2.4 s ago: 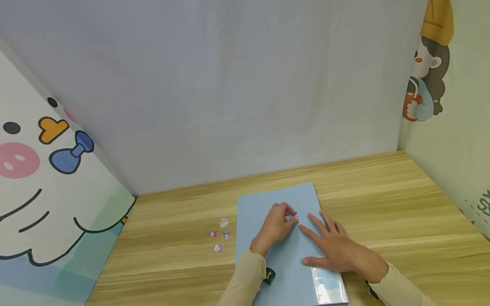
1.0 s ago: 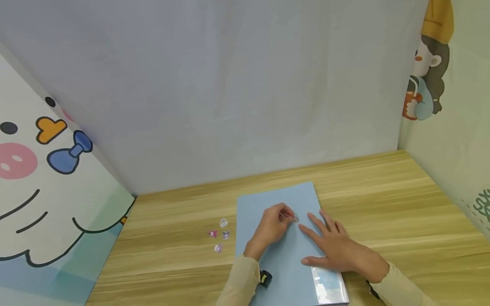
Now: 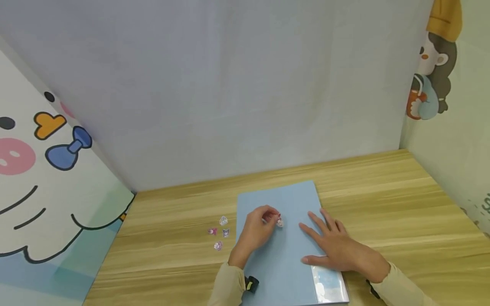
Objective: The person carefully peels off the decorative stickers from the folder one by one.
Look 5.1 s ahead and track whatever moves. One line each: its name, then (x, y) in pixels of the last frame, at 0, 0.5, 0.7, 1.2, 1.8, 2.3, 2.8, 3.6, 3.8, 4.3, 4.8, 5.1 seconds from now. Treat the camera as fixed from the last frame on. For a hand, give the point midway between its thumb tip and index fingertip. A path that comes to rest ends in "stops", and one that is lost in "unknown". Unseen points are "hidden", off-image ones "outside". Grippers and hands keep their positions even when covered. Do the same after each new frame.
pink and white cartoon sticker: (279, 221) (267, 224) (263, 227) (252, 231) (237, 238) (217, 243) (203, 251) stops
left hand: (273, 213) (262, 216) (257, 218) (249, 222) (234, 227) (216, 230) (203, 241) (205, 245) (208, 241) (226, 230) (239, 228) (247, 231)

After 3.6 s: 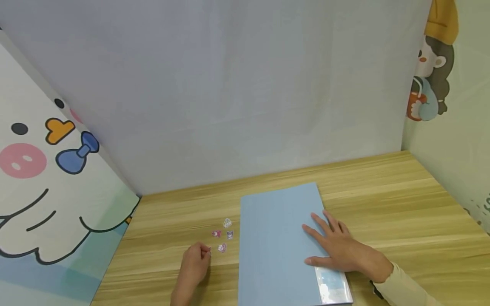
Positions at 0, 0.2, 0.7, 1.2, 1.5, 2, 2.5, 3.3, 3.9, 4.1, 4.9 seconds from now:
light blue folder: (287, 244) (287, 244) (287, 244) (287, 244) (287, 244) (287, 244) (286, 241) (284, 236) (290, 235) (294, 232) (290, 230)
left hand: (210, 246) (213, 242) (231, 231) (243, 230) (252, 232) (253, 233) (256, 233) (252, 214) (266, 206) (271, 205) (281, 201)

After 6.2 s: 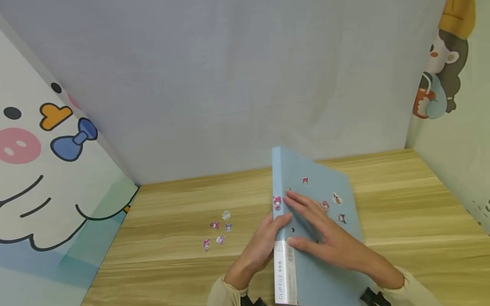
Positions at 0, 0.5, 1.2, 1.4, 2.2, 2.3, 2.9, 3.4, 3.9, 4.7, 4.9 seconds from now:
light blue folder: (316, 233) (323, 235) (325, 237) (325, 236) (318, 238) (316, 238) (310, 240) (306, 241) (303, 237) stops
pink and purple cartoon sticker: (277, 202) (277, 202) (286, 212) (287, 213) (287, 211) (287, 210) (296, 212) (303, 215) (307, 214) (310, 214) (313, 212)
left hand: (289, 207) (286, 204) (289, 212) (290, 213) (281, 218) (278, 219) (263, 216) (261, 222) (265, 224) (270, 229) (273, 231)
right hand: (283, 214) (285, 204) (280, 205) (281, 206) (286, 204) (287, 205) (294, 206) (300, 209) (303, 209) (305, 208) (308, 206)

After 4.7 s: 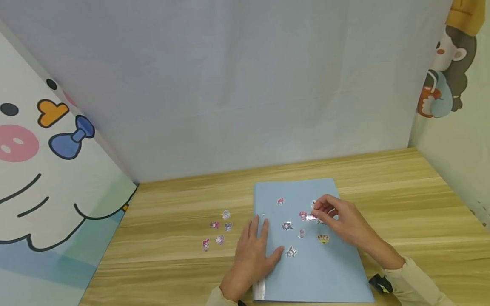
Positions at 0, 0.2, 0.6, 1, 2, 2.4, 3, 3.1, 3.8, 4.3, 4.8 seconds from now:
pink and purple cartoon sticker: (312, 218) (315, 215) (327, 207) (340, 206) (358, 216) (358, 216) (358, 216) (358, 216) hidden hidden (360, 214)
right hand: (306, 209) (309, 207) (323, 201) (335, 199) (350, 208) (353, 208) (350, 210) (351, 211) (340, 209) (318, 220) (312, 232)

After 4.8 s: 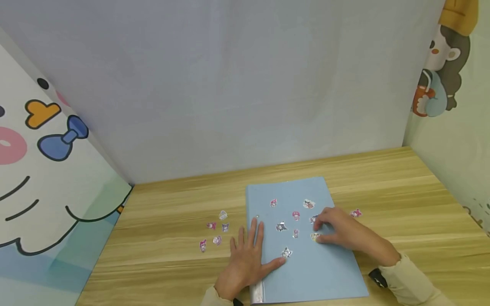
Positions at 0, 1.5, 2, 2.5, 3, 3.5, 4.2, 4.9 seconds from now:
yellow cartoon sticker: (316, 237) (316, 236) (316, 236) (316, 237) (317, 238) (319, 234) (322, 223) (344, 207)
right hand: (308, 232) (306, 232) (306, 234) (305, 231) (306, 231) (310, 225) (317, 217) (334, 202)

